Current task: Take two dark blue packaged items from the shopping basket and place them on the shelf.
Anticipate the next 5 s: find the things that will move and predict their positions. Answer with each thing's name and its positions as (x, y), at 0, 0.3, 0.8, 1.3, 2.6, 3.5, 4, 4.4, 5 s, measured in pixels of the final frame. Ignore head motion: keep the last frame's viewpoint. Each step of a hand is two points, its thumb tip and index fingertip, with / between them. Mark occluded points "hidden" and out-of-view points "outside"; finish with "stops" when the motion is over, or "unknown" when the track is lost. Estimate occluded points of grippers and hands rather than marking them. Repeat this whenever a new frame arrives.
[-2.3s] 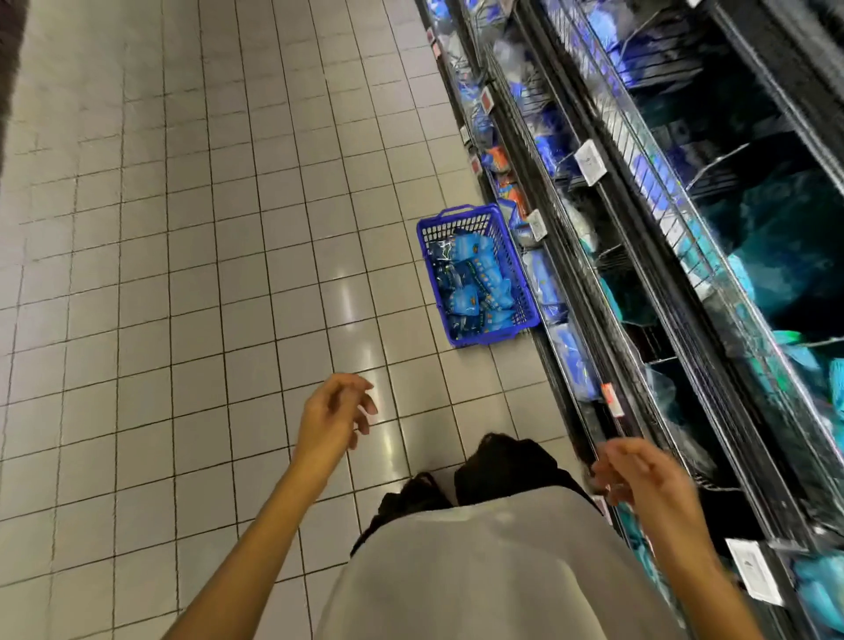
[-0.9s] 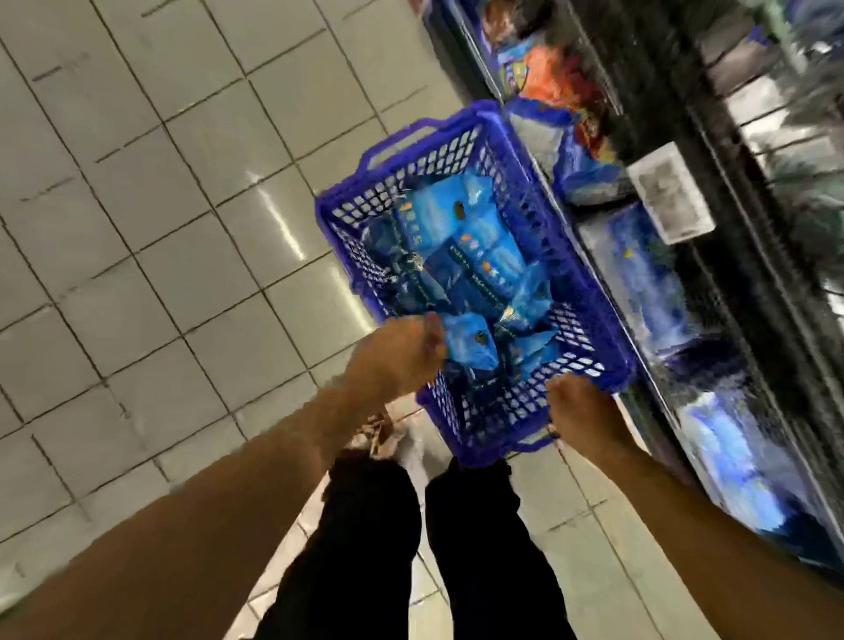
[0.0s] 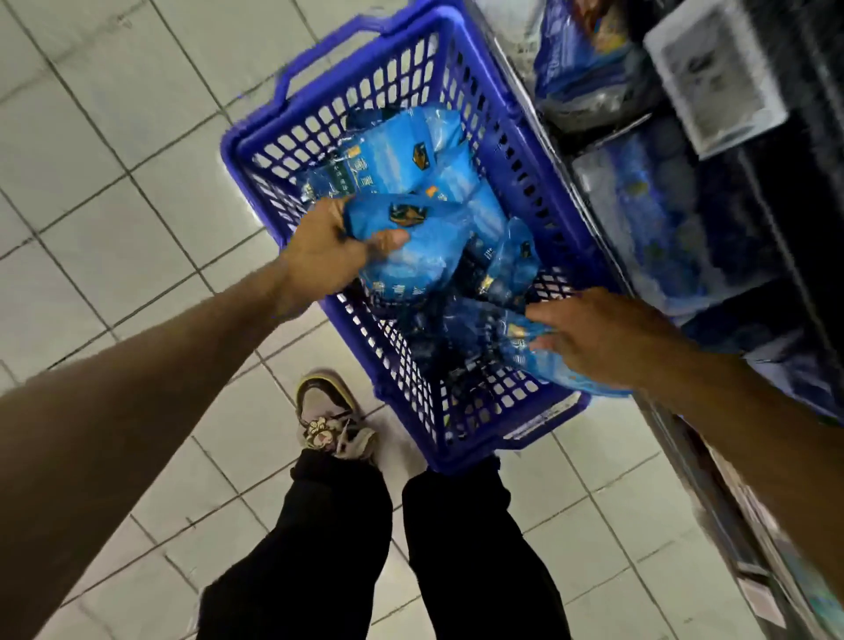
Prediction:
blue salt pouch: (406, 251) (410, 186) hidden hidden hidden hidden hidden hidden hidden
blue salt pouch: (514, 343) (606, 405) hidden hidden hidden hidden hidden hidden hidden
left hand: (398, 245)/(405, 213) (390, 62)/(408, 47) unknown
right hand: (543, 336)/(542, 338) (550, 366)/(530, 305) unknown

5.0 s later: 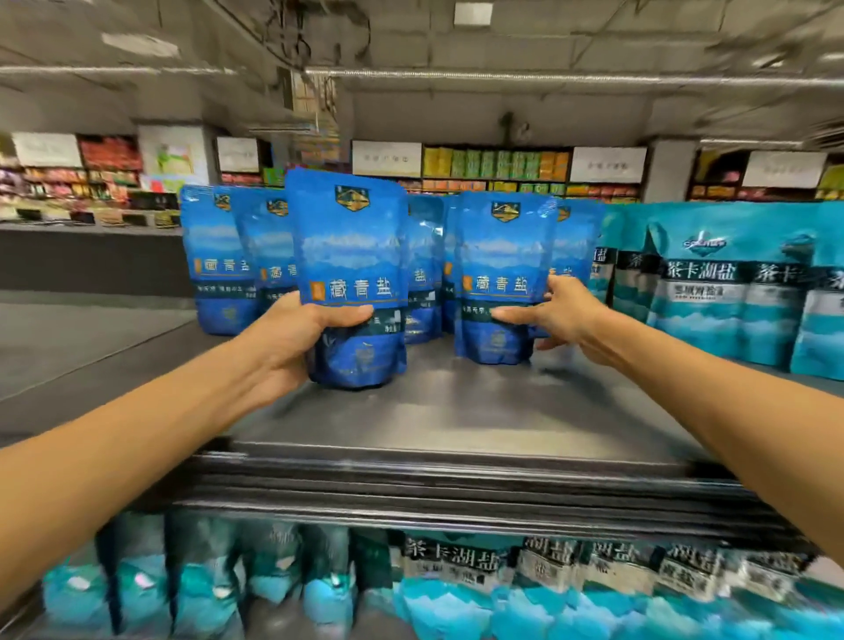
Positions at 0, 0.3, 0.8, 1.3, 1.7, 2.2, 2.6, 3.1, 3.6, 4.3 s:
blue salt pouch: (350, 280) (361, 280) (360, 280) (462, 265) (568, 277) (570, 275) (555, 272) (548, 276) (548, 276) hidden
blue salt pouch: (504, 277) (480, 270) (474, 270) (473, 269) (471, 269) (471, 269) (471, 269) (471, 269) (471, 269) hidden
left hand: (370, 316)/(377, 296) (378, 316)/(386, 303) (381, 315)/(387, 297) (478, 304)/(490, 286) (477, 301)/(470, 301) (405, 279)/(420, 311) (380, 266)/(415, 311) (395, 311)/(406, 323) (247, 470)/(277, 472) outside
right hand: (489, 312)/(505, 300) (466, 296)/(493, 292) (465, 307)/(503, 312) (458, 327)/(452, 293) (558, 323)/(556, 297) (554, 318)/(560, 301) (543, 312)/(555, 300) (548, 317)/(554, 327) (411, 521)/(403, 518) outside

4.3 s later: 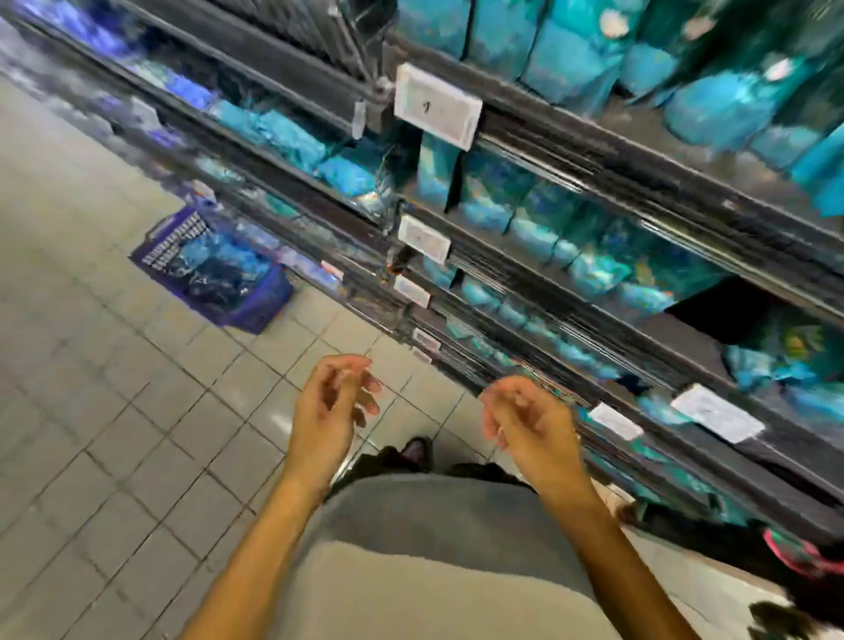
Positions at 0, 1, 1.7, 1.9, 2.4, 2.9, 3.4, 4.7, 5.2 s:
blue salt pouch: hidden hidden hidden hidden (243, 281) (243, 281) (243, 281) (228, 285) (223, 283)
left hand: (353, 370)/(370, 369) (185, 600)/(190, 586) outside outside outside outside/(5, 238) (174, 261)/(176, 265) (200, 275)/(204, 276) (208, 291)/(206, 291)
right hand: (489, 397)/(480, 401) (267, 393)/(261, 401) (153, 331)/(153, 335) (128, 291)/(127, 298) outside (84, 218)/(67, 215) (220, 278)/(220, 284) (218, 275)/(233, 286) (218, 280)/(227, 282)

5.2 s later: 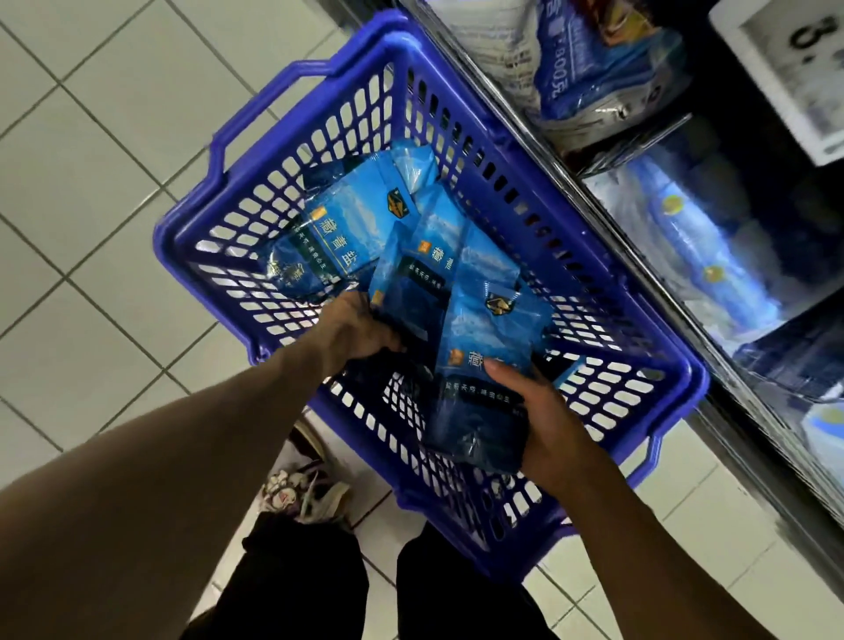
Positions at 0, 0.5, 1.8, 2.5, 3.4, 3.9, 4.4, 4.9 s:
blue salt pouch: (417, 280) outside hidden hidden hidden hidden hidden hidden
blue salt pouch: (485, 369) outside hidden hidden hidden hidden hidden hidden
right hand: (480, 367)/(476, 347) outside/(492, 411) unknown

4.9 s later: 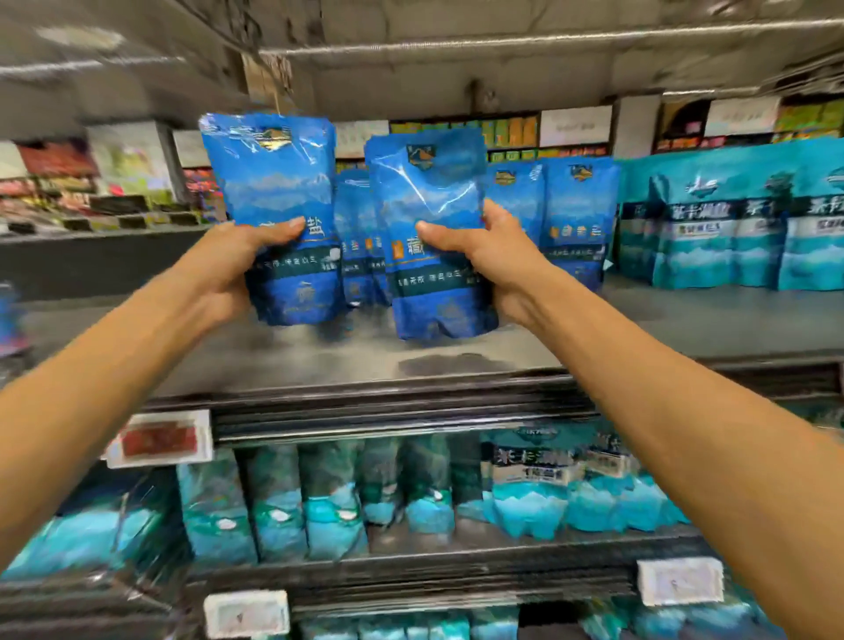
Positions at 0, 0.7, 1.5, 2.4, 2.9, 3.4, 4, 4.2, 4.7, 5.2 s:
blue salt pouch: (280, 219) (261, 249) (268, 249) (265, 246) (265, 246) hidden hidden hidden hidden hidden
blue salt pouch: (434, 235) (344, 243) (343, 242) (339, 237) (339, 237) hidden hidden hidden hidden hidden
left hand: (305, 229)/(314, 215) (280, 297)/(278, 282) (270, 295)/(253, 271) (252, 268)/(239, 276) (104, 475)/(122, 483) outside outside unknown
right hand: (416, 237)/(429, 219) (339, 277)/(372, 268) (345, 275)/(376, 279) (310, 272)/(359, 307) (236, 493)/(233, 524) outside outside outside outside outside

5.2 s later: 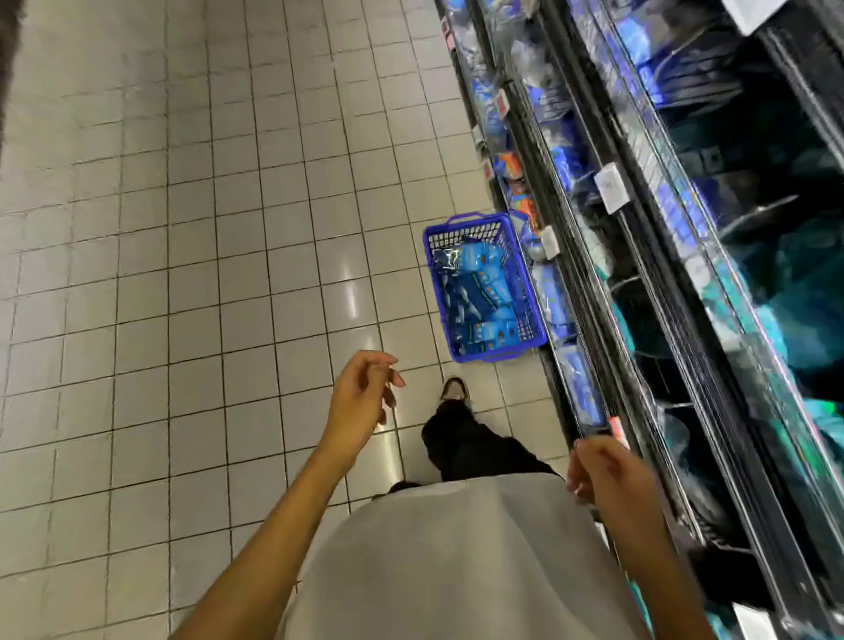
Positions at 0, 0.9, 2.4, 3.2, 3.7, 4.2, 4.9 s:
blue salt pouch: (480, 290) (480, 290) (464, 266) (467, 97) (538, 135) (620, 299) outside
blue salt pouch: (492, 330) (492, 330) (483, 300) (522, 211) (582, 295) (523, 499) outside
left hand: (381, 365)/(395, 367) (401, 190)/(407, 198) (459, 271)/(464, 271) (455, 101)/(468, 127) (562, 119)/(556, 147) (644, 298)/(649, 319) outside
right hand: (576, 448)/(572, 465) (483, 226)/(479, 225) (475, 284)/(481, 289) (548, 161)/(542, 180) (632, 253)/(621, 259) (541, 490)/(559, 487) outside

